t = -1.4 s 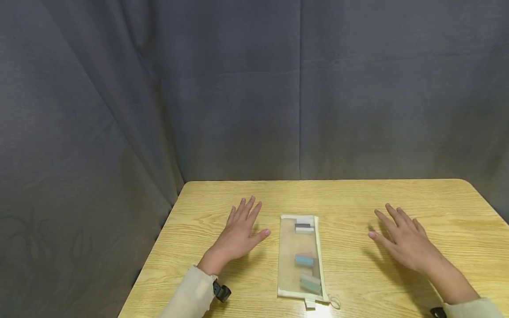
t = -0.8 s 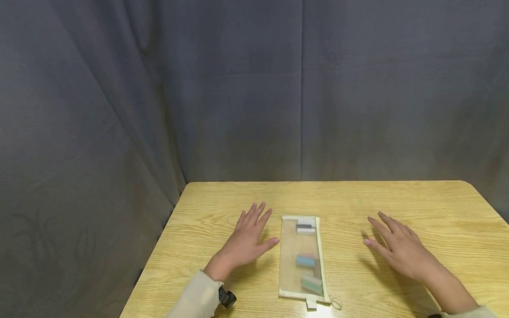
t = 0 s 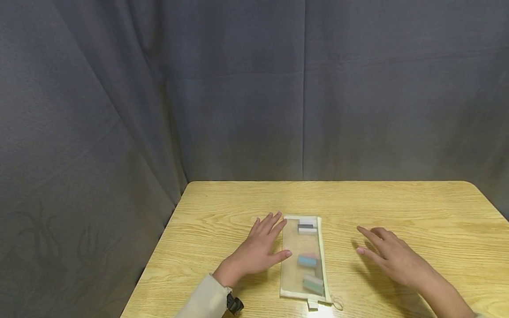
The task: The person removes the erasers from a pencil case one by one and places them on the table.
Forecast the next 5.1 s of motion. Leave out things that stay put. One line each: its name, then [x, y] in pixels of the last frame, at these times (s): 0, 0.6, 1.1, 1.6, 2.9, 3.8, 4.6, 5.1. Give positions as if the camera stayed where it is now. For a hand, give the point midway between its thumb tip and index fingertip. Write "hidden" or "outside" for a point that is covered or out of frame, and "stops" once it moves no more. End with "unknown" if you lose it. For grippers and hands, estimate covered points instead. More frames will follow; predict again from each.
left hand: [288, 231] [296, 240] [303, 246] [310, 254] [316, 264] [317, 265] unknown
right hand: [353, 234] [340, 247] [334, 255] [330, 263] [326, 290] [327, 291] [327, 286] [323, 276]

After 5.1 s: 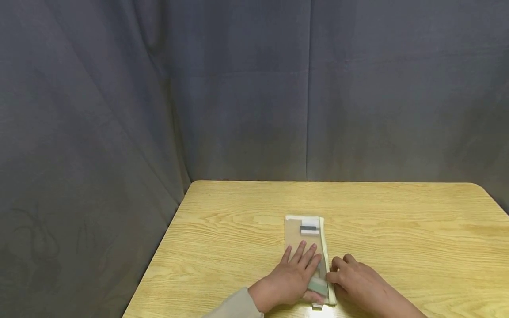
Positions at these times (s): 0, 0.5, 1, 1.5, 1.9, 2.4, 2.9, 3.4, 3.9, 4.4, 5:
right hand: [326, 277] [328, 275] [328, 269] [327, 265] [328, 260] [328, 254] [328, 248] [328, 242] [327, 233] [326, 228] [325, 220]

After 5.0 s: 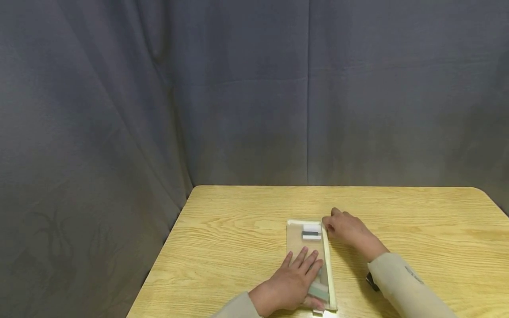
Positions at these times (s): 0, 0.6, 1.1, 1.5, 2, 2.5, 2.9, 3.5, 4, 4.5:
right hand: [326, 224] [324, 223] [325, 223] [326, 224] [327, 225] [330, 227] [332, 230] [334, 239] [338, 248] [344, 253]

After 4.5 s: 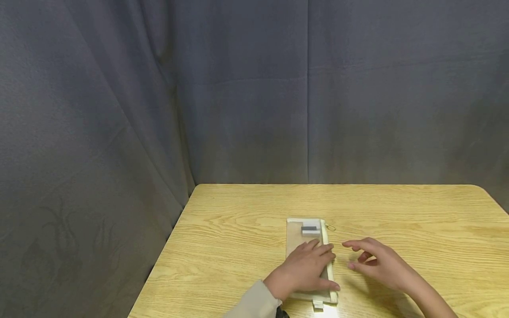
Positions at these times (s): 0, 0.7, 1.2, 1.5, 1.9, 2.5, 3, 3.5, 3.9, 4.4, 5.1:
left hand: [335, 265] [332, 264] [328, 259] [322, 253] [320, 250] [321, 254] [315, 250] [312, 249] [313, 249] [312, 250] [304, 245]
right hand: [343, 249] [343, 250] [344, 249] [344, 249] [346, 248] [346, 248] [338, 251] [329, 258] stops

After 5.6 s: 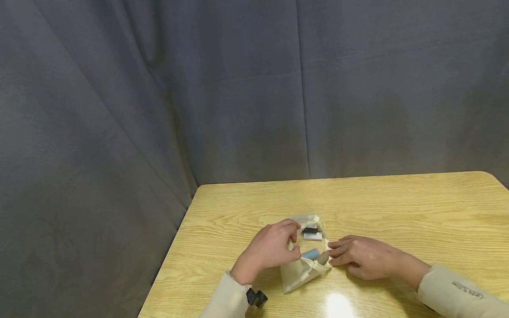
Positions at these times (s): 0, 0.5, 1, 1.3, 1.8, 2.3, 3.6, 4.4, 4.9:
right hand: [334, 256] [333, 256] [333, 256] [334, 256] [334, 256] [333, 256] [331, 253] [322, 244] [321, 252]

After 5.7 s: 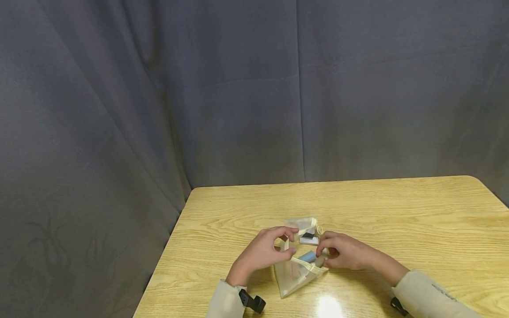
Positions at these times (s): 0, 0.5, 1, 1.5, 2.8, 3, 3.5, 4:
gray-green eraser: [321, 260] [322, 260] [323, 261] [328, 259] [352, 244] [359, 243] [368, 237] [375, 232]
right hand: [319, 255] [319, 256] [323, 254] [330, 250] [353, 239] [359, 239] [368, 233] [373, 228]

